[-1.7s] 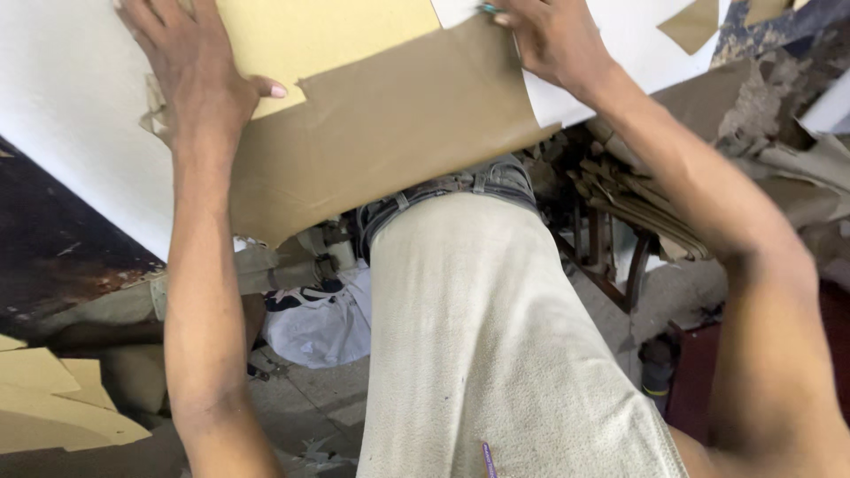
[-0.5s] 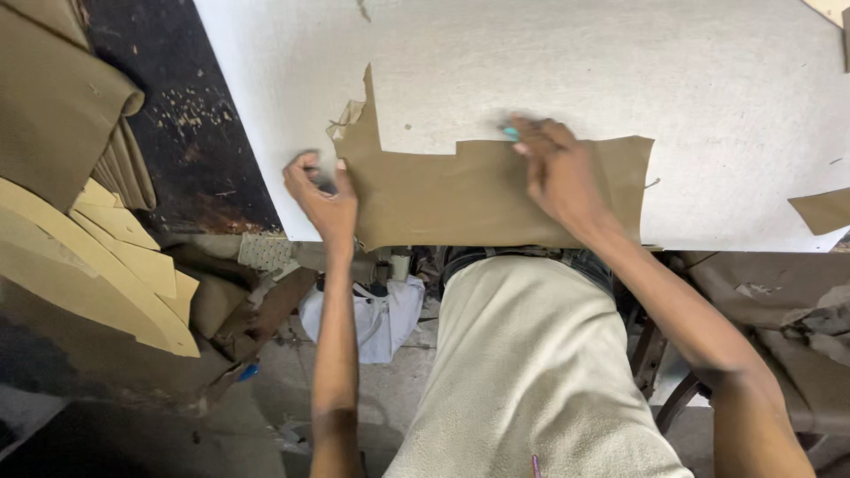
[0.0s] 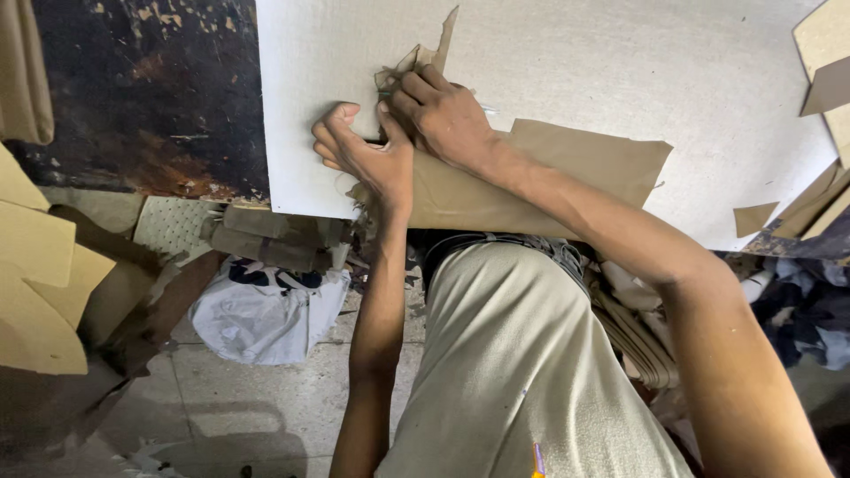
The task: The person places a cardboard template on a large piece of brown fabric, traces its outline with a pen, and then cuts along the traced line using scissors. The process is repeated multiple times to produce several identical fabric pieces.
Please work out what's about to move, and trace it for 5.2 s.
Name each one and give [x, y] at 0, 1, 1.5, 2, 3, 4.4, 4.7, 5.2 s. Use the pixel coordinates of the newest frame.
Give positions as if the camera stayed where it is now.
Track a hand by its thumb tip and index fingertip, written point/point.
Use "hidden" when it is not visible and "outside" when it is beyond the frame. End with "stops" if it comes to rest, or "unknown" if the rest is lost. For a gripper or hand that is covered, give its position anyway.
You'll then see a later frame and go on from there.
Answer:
teal cutting knife: [486, 110] [686, 194] [674, 155] [702, 160] [655, 176] [652, 194] [646, 197] [666, 214]
large brown leather sheet: [511, 179] [487, 174] [491, 170] [447, 125] [466, 145] [447, 139] [456, 131] [484, 144]
left hand: [383, 112]/[358, 111] [357, 181]/[351, 140] [354, 97]/[355, 104] [344, 153]/[334, 135] [381, 221]/[376, 215] [353, 223]/[347, 213] [382, 184]/[368, 189] [405, 223]/[399, 227]
right hand: [403, 115]/[395, 90] [638, 189]/[674, 193] [652, 141]/[665, 158] [677, 147]/[684, 154] [636, 170]/[647, 181] [628, 181]/[630, 187] [619, 184]/[626, 188] [642, 199]/[643, 210]

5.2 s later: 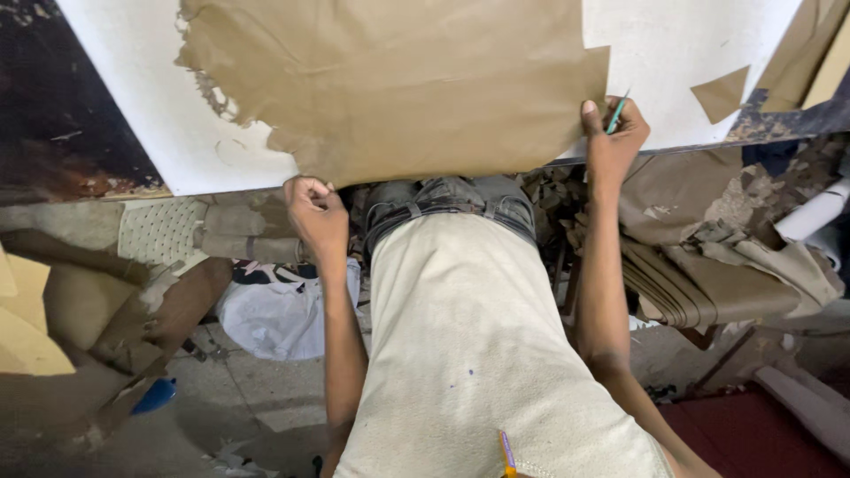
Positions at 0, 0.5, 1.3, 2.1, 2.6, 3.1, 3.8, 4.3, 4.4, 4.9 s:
teal cutting knife: [618, 113] [606, 111] [619, 120] [590, 114] [601, 161] outside [624, 112] [492, 157] [496, 151] [548, 68]
large brown leather sheet: [405, 86] [432, 78] [432, 76] [483, 57] [531, 111] [554, 57] [461, 60] [421, 44] [420, 48] [456, 51]
left hand: [329, 184]/[320, 189] [377, 49]/outside [379, 39]/outside outside [375, 141]/[333, 146] [296, 98]/[299, 123] [296, 123]/[296, 111] [430, 112]/[402, 58] [448, 107]/[423, 53] [468, 85]/[471, 31]
right hand: [586, 103]/[592, 115] [587, 100]/[594, 127] [588, 101]/[591, 121] [550, 120]/[573, 131] [586, 143]/[581, 143] outside [590, 116]/[608, 129] [511, 169]/[487, 138] [506, 166]/[490, 139] [557, 85]/[556, 74]

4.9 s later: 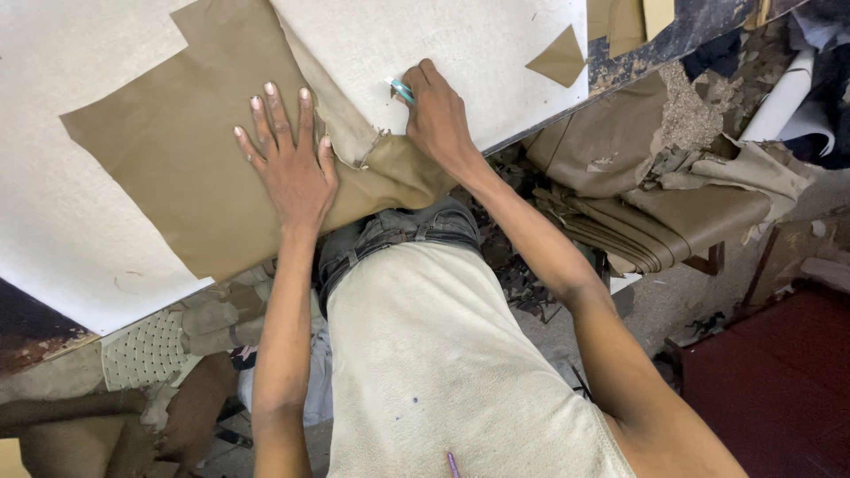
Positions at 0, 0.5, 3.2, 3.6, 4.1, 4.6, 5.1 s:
teal cutting knife: [401, 90] [378, 135] hidden [403, 134] [382, 133] [389, 111] [384, 102]
large brown leather sheet: [232, 146] [238, 137] [307, 159] stops
curved yellow cardboard template with hole: hidden hidden hidden [331, 53] [257, 133] [257, 110] [250, 105]
left hand: [326, 138]/[304, 92] [321, 122]/[304, 74] [424, 133]/[412, 75] [333, 153]/[301, 110] [155, 130]/[175, 104] [124, 157]/[110, 134] [152, 150]/[120, 128]
right hand: [417, 102]/[410, 92] [378, 180]/[372, 128] unknown

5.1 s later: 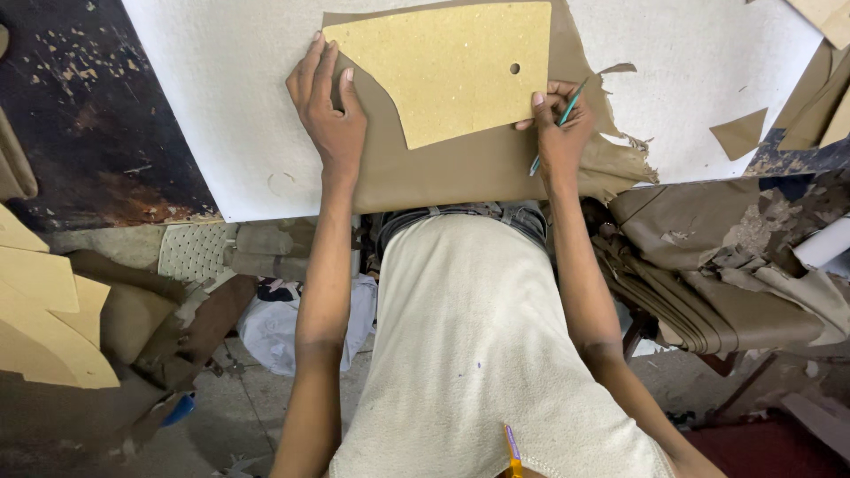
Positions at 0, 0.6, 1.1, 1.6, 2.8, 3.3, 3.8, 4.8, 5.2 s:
teal cutting knife: [566, 113] [560, 112] [559, 105] [451, 194] [687, 97] [634, 178] [577, 172] [582, 68] [571, 50]
notched yellow cardboard template with writing: hidden hidden hidden hidden hidden hidden hidden [462, 53] [444, 53]
curved yellow cardboard template with hole: [452, 69] [445, 77] [441, 74] [415, 70] [697, 3] hidden hidden outside outside
left hand: [347, 74]/[335, 45] [370, 81]/[334, 48] [397, 96]/[337, 45] [383, 99]/[327, 52] unknown
right hand: [537, 92]/[540, 90] [533, 87]/[539, 75] [528, 90]/[539, 72] [448, 172]/[448, 149] [720, 58]/[708, 46] [668, 150]/[646, 133] [604, 141]/[574, 129] [549, 64]/[551, 56] [535, 57]/[546, 58]

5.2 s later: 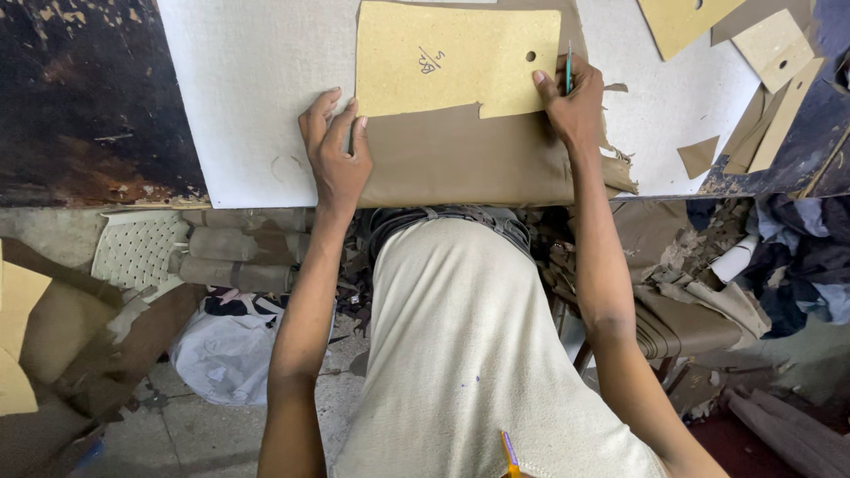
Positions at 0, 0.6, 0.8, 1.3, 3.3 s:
teal cutting knife: [568, 72] [569, 114] [567, 116] [567, 119] hidden
notched yellow cardboard template with writing: [456, 60] [459, 65] [457, 69] [457, 73] [475, 80]
left hand: [363, 123]/[356, 104] [365, 129]/[362, 117] [364, 130]/[362, 123] [362, 133]/[360, 127] [506, 143]/[494, 67]
right hand: [537, 74]/[545, 76] [542, 116]/[554, 95] [544, 117]/[554, 97] [544, 117]/[553, 98] [483, 25]/[486, 33]

